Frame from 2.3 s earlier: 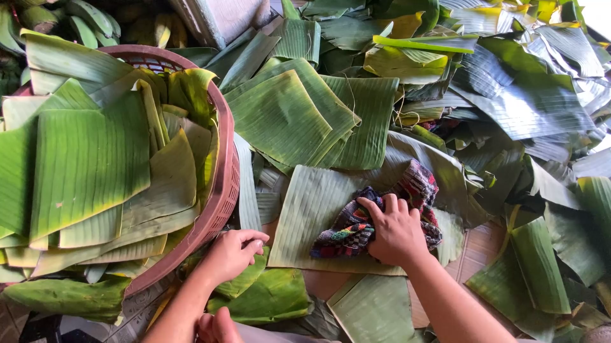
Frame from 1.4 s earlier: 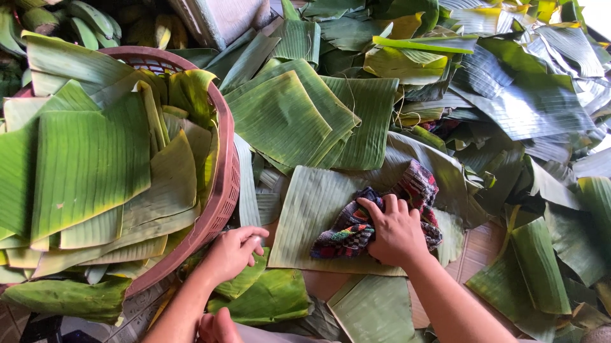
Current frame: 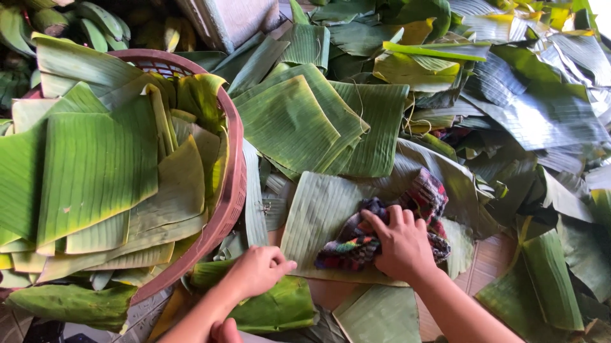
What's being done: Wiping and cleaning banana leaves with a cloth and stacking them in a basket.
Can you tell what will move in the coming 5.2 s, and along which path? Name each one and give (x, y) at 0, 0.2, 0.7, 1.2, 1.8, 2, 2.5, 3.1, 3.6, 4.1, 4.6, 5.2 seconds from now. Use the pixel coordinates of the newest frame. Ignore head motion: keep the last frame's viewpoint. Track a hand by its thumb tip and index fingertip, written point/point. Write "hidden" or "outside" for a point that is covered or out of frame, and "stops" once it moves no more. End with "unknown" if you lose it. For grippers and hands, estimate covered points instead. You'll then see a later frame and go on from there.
multicolored knitted cloth: (387, 227) (353, 254) (411, 247) (481, 262) (484, 259) (498, 241) (413, 198) (499, 237) (418, 240) (464, 273) (450, 261) (465, 263)
large yellow-edged banana leaf piece: (344, 225) (381, 240) (358, 238) (351, 245) (331, 259) (359, 251) (347, 251) (360, 228) (368, 283) (118, 168) (72, 159) (72, 159)
small square banana leaf piece: (286, 124) (286, 124) (286, 124) (286, 124) (286, 124) (286, 124) (286, 124) (286, 124) (286, 124) (286, 124) (275, 127) (305, 225)
left hand: (291, 264)/(283, 272) (289, 263)/(280, 273) (286, 260)/(269, 251) (258, 262)/(252, 260) (299, 267)/(273, 261) (329, 269)/(314, 269) (308, 260)/(303, 260) (345, 271)/(353, 258) (343, 307)/(339, 306) (62, 228)/(38, 221) (308, 169)/(279, 140) (338, 284)/(329, 308)
right hand: (384, 254)/(366, 209) (335, 295)/(310, 263) (420, 269)/(409, 234) (486, 268)/(510, 249) (480, 263)/(510, 245) (502, 249)/(543, 225) (389, 210)/(404, 197) (514, 250)/(530, 219) (389, 258)/(395, 249) (428, 283)/(459, 246) (418, 284)/(455, 242) (428, 271)/(459, 234)

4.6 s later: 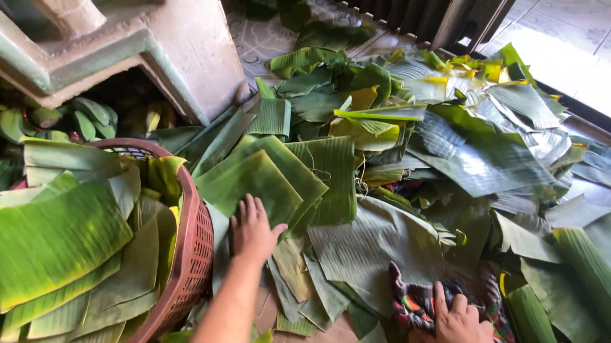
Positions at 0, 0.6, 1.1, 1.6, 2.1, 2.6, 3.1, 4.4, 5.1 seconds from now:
multicolored knitted cloth: (441, 305) (451, 305) (452, 300) (454, 300) (468, 306) (454, 299) stops
small square banana leaf piece: (250, 189) (274, 281) (309, 289) (306, 282) (356, 284) (326, 312) (335, 288) (340, 278) (345, 297)
left hand: (285, 224)/(255, 199) (313, 342)/outside (277, 304)/(272, 282) (272, 299)/(270, 275) (287, 291)/(298, 287) (281, 303)/(284, 286) (289, 293)/(283, 299) (299, 298)/(290, 315) (303, 311)/(292, 319)
right hand: (414, 334)/(441, 283) (417, 318)/(441, 274) (420, 313)/(442, 269) (425, 314)/(445, 268) (431, 314)/(444, 269) (424, 313)/(444, 270) (424, 311)/(445, 267) stops

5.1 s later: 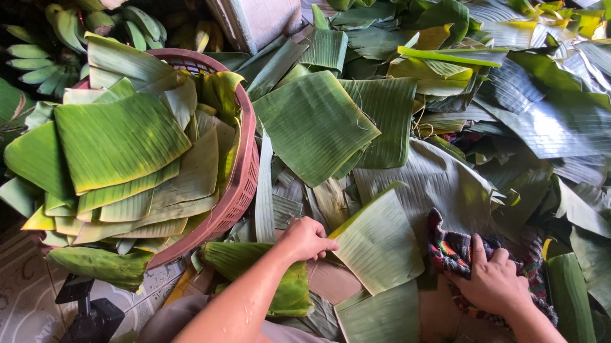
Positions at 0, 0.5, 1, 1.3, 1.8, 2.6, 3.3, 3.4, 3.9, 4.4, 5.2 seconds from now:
small square banana leaf piece: (378, 242) (374, 224) (376, 231) (374, 221) (381, 229) (378, 229) (383, 250) (381, 253) (379, 243) (380, 244) (382, 252)
left hand: (335, 247)/(323, 252) (330, 230)/(324, 244) (328, 232)/(325, 249) (329, 221)/(325, 235) (332, 240)/(331, 247) (325, 239)/(327, 247) (341, 248)/(332, 253) (341, 252)/(331, 254) (334, 232)/(328, 246) (335, 241)/(327, 251) (336, 250)/(331, 252)

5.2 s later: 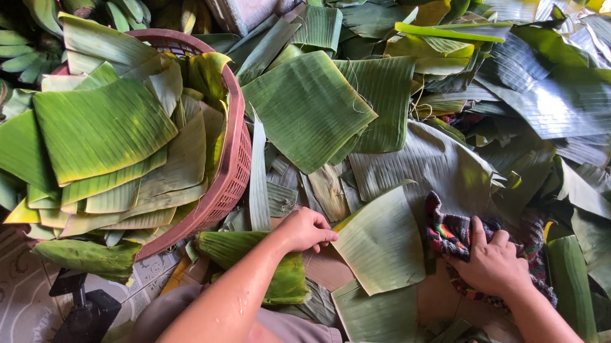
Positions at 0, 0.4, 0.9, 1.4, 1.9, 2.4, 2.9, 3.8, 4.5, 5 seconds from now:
left hand: (334, 239)/(329, 241) (332, 235)/(327, 239) (327, 225)/(324, 238) (328, 227)/(325, 238) (328, 225)/(324, 237) (332, 227)/(323, 241) (332, 232)/(321, 241) (330, 231)/(320, 236) (327, 231)/(319, 237) (324, 232)/(321, 242)

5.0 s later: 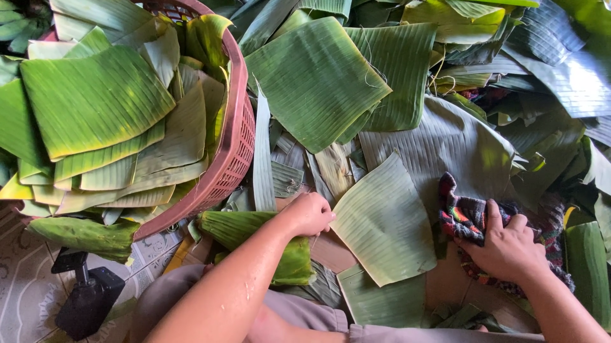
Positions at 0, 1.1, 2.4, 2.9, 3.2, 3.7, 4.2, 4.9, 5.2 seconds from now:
left hand: (331, 216)/(327, 227) (332, 204)/(330, 219) (331, 212)/(329, 223) stops

